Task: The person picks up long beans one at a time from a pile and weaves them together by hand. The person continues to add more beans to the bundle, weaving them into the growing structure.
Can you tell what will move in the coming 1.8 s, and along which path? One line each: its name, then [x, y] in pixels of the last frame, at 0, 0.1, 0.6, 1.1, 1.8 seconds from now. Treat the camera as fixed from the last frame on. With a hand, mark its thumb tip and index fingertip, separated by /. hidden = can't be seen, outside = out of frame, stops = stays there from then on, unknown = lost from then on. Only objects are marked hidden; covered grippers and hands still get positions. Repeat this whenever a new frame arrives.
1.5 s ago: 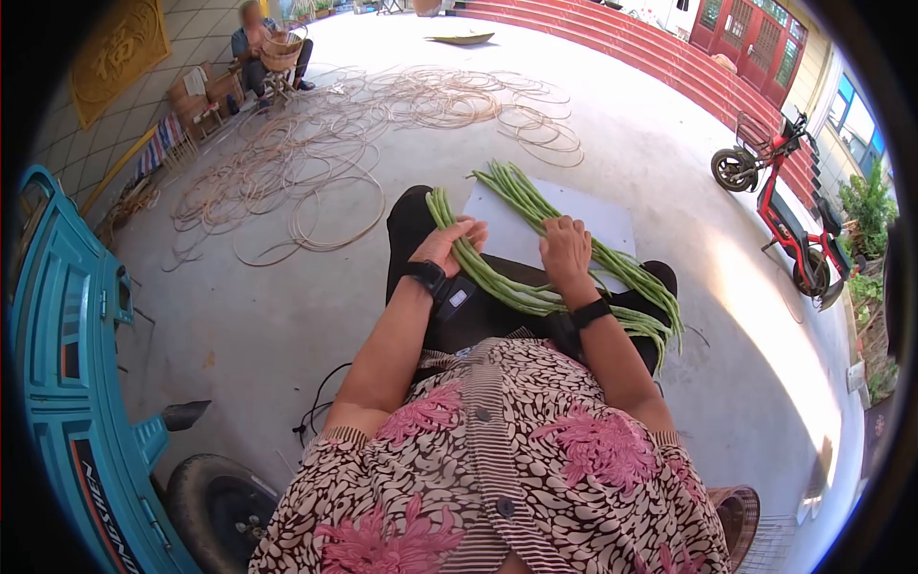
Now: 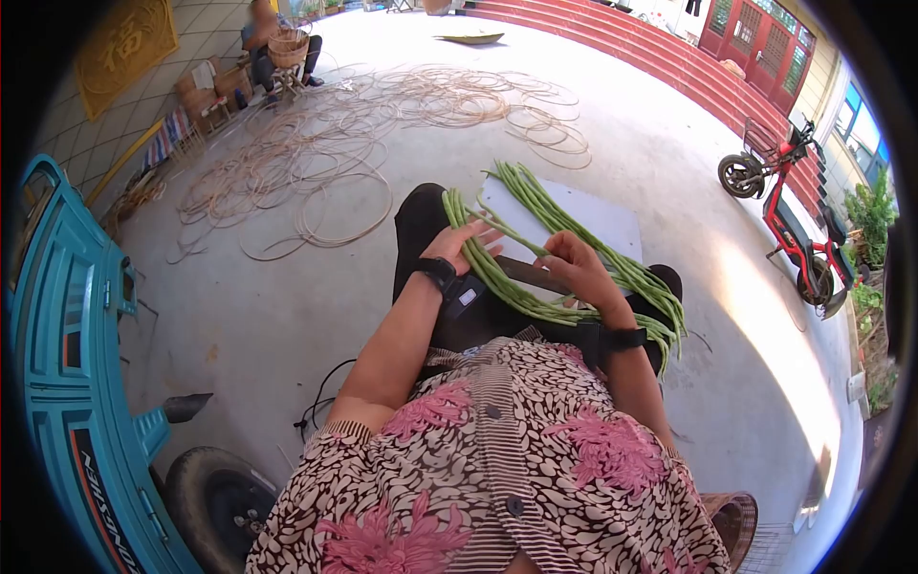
single long green bean: [542, 253] [541, 262] [545, 274] [534, 261] hidden
left hand: [478, 221]/[485, 215] [473, 216]/[481, 210] [469, 214]/[470, 201] [465, 210]/[470, 198] [476, 212]/[482, 193]
right hand: [545, 260]/[547, 254] [546, 269]/[548, 263] [545, 277]/[547, 274] [529, 260]/[530, 260] [518, 265]/[521, 262]

